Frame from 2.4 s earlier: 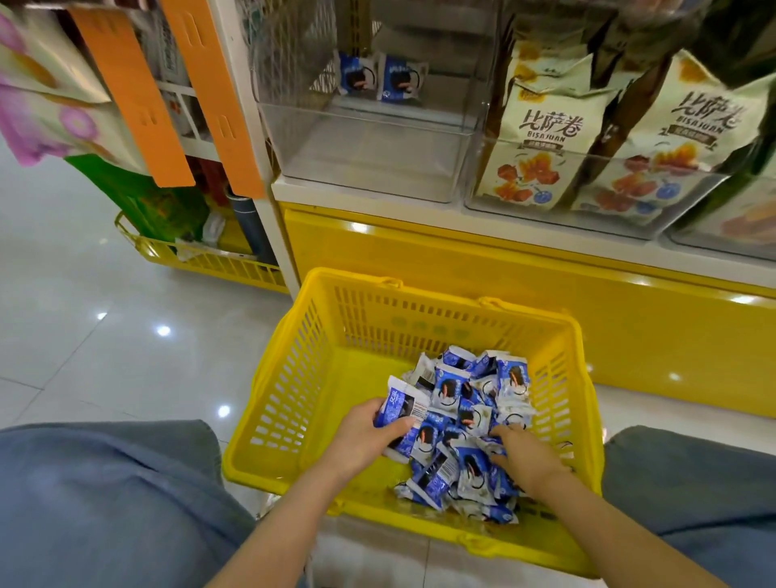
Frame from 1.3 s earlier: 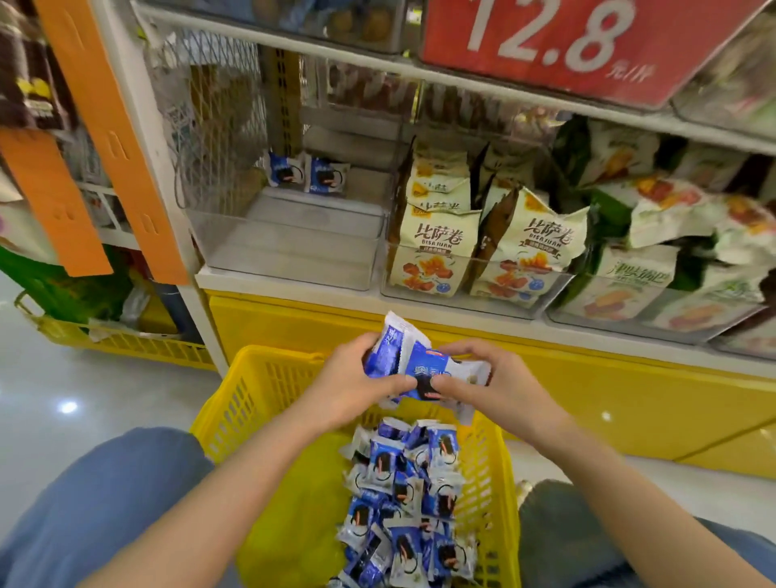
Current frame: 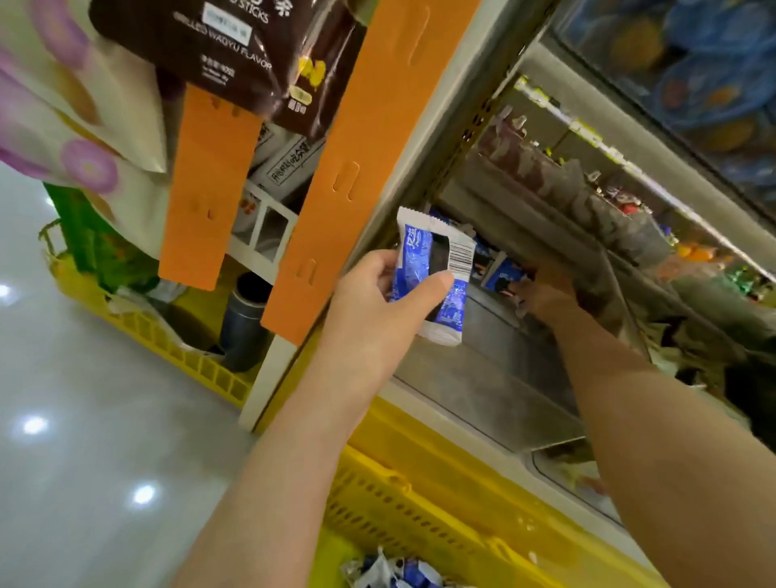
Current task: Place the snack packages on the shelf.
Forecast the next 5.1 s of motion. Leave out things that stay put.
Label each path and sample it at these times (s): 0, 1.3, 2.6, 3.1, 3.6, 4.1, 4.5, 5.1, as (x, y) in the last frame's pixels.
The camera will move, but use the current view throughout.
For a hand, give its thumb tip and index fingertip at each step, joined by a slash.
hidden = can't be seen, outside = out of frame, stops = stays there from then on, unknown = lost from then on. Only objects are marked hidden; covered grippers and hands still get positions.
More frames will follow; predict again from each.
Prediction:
blue and white Oreo packet: (432, 276) (477, 336) (435, 240) stops
left hand: (446, 269)/(435, 250) (481, 296)/(499, 306) (450, 323)/(432, 334) (450, 323)/(435, 335) (462, 385)/(475, 360) (251, 536)/(252, 499) (241, 540)/(244, 509) outside
right hand: (509, 284)/(518, 282) (540, 425)/(523, 402) (441, 241)/(450, 230) (465, 216)/(468, 215) (551, 487)/(531, 441) outside outside outside

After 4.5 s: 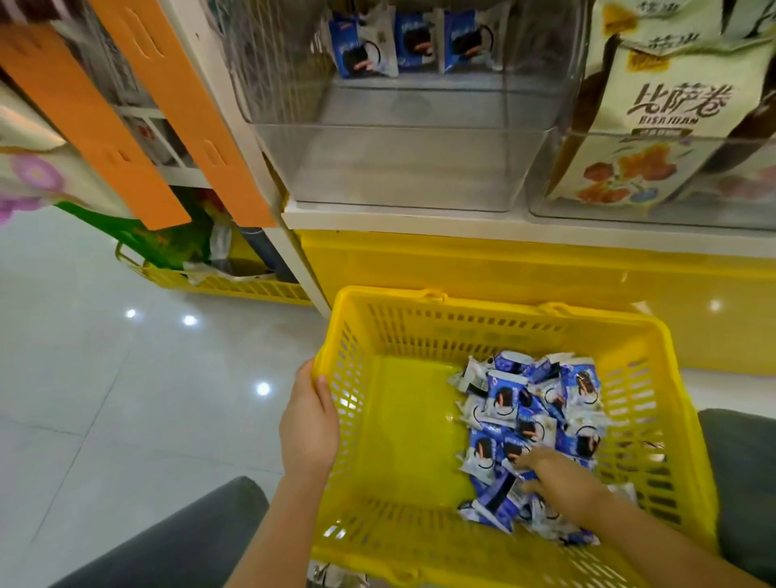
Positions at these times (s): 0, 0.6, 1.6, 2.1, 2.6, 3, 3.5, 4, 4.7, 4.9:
blue and white Oreo packet: (521, 458) (509, 466) (468, 425) (468, 401) (489, 310) (439, 167) (308, 114) (315, 115) (368, 105) (393, 86)
blue and white Oreo packet: hidden hidden hidden (571, 449) (550, 308) (498, 114) (419, 44) (414, 49) stops
left hand: (319, 374)/(318, 357) (448, 452)/(440, 409) (488, 441)/(479, 421) (489, 412)/(474, 393) (550, 313)/(526, 286) (497, 155)/(475, 129) (302, 86)/(297, 75) (300, 87)/(277, 76) (349, 96)/(329, 61) (367, 79)/(367, 69)
right hand: (518, 480)/(511, 455) (498, 447)/(504, 458) (579, 492)/(580, 468) (558, 462)/(571, 433) (553, 327)/(554, 295) (500, 119)/(504, 94) (419, 46)/(429, 11) (417, 50)/(426, 15) (348, 103)/(344, 85) (377, 66)/(373, 40)

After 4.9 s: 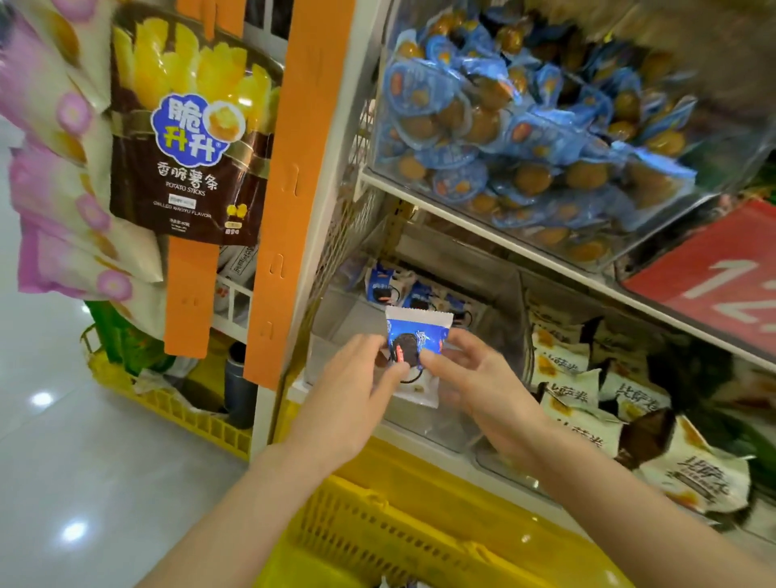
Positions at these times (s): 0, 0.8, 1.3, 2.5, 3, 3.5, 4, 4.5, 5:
blue and white Oreo packet: (415, 352) (467, 325) stops
left hand: (410, 360)/(411, 352) (370, 358)/(367, 367) (372, 351)/(379, 357) (242, 566)/(235, 552) (250, 554)/(237, 567) (305, 587)/(303, 560) outside outside outside/(355, 584)
right hand: (416, 351)/(417, 336) (460, 320)/(463, 308) (447, 297)/(463, 303) outside outside outside outside outside outside

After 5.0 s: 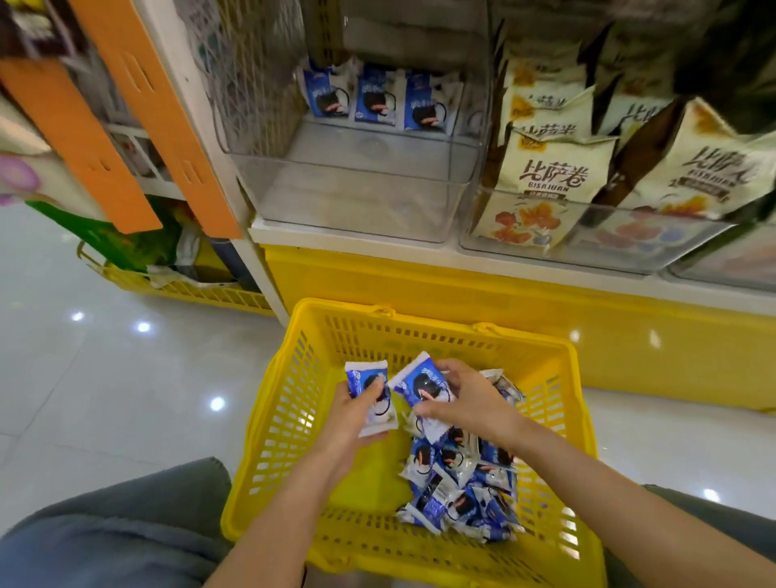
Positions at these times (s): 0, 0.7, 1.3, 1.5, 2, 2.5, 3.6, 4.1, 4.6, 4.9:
blue and white Oreo packet: (370, 395) (290, 241) (223, 198) (226, 195) (221, 186) (272, 196) (391, 115) (371, 108) (380, 113) (380, 113)
blue and white Oreo packet: (424, 390) (347, 252) (326, 99) (333, 97) (326, 96) stops
left hand: (387, 379)/(374, 374) (294, 231)/(288, 209) (204, 178)/(197, 174) (202, 174)/(199, 169) (201, 157)/(194, 147) (251, 181)/(242, 162) (297, 163)/(314, 167) (296, 156)/(318, 166) (334, 264)/(339, 254) (288, 370)/(276, 347)
right hand: (411, 409)/(422, 369) (346, 293)/(344, 247) (333, 105)/(350, 119) (331, 105)/(351, 94) (334, 94)/(348, 63) (237, 185)/(242, 156) (373, 113)/(380, 95) (347, 68)/(364, 98) (411, 256)/(399, 243) (438, 381)/(428, 368)

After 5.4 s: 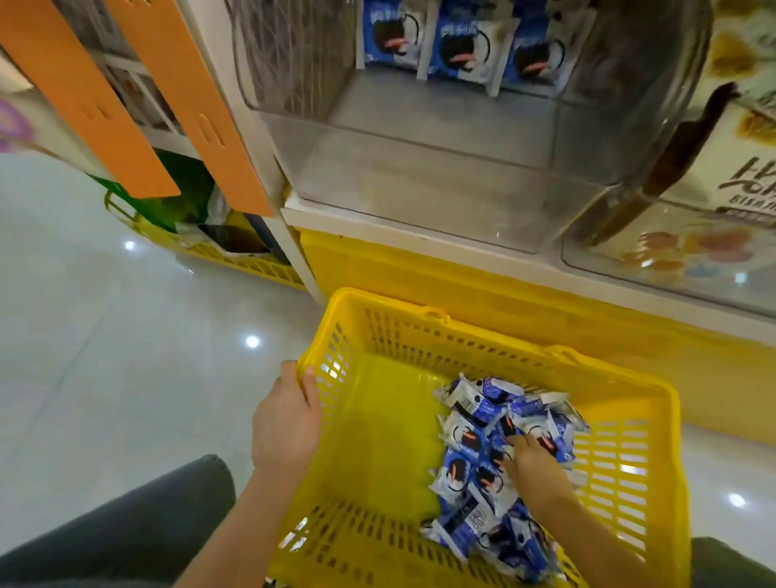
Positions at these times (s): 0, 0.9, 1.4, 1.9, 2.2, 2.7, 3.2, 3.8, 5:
blue and white Oreo packet: (524, 446) (474, 498) (447, 473) (444, 478) (447, 452) (507, 387) (566, 342) (383, 139) (329, 100)
blue and white Oreo packet: hidden hidden (535, 543) (531, 533) (523, 477) (615, 508) (750, 511) (557, 25) (506, 64)
left hand: (307, 366)/(298, 375) (492, 530)/(483, 489) (457, 503)/(447, 487) (459, 500)/(445, 487) (468, 468)/(458, 455) (570, 433)/(572, 420) (684, 409)/(674, 368) (365, 119)/(342, 90) (235, 72)/(209, 62)
right hand: (503, 451)/(508, 429) (475, 485)/(461, 486) (519, 553)/(530, 533) (526, 528)/(523, 528) (538, 478)/(529, 441) (613, 506)/(641, 463) (750, 470)/(680, 407) (544, 8)/outside (526, 60)/(550, 23)

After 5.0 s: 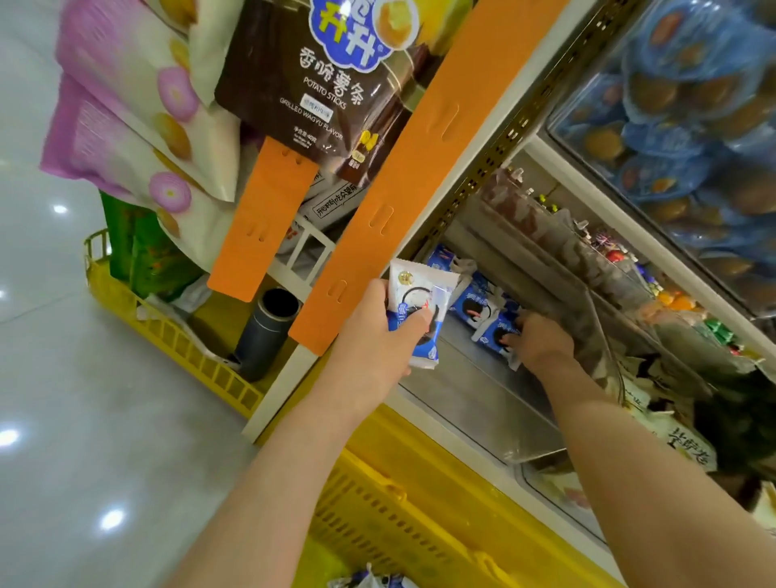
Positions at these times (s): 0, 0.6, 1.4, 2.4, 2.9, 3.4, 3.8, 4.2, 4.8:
blue and white Oreo packet: (417, 310) (433, 346) (486, 295) (439, 283) stops
blue and white Oreo packet: outside outside outside outside outside (356, 586) outside (349, 582) outside
left hand: (429, 302)/(415, 288) (458, 368)/(447, 326) (460, 345)/(464, 324) (456, 338)/(458, 334) (356, 472)/(357, 443) (235, 527)/(217, 544) (239, 527)/(218, 537) (230, 535)/(223, 516) outside
right hand: (508, 334)/(521, 321) (468, 326)/(458, 319) (502, 295)/(510, 297) (464, 285)/(464, 273) (473, 512)/(470, 481) outside/(375, 581) outside outside/(370, 581) outside

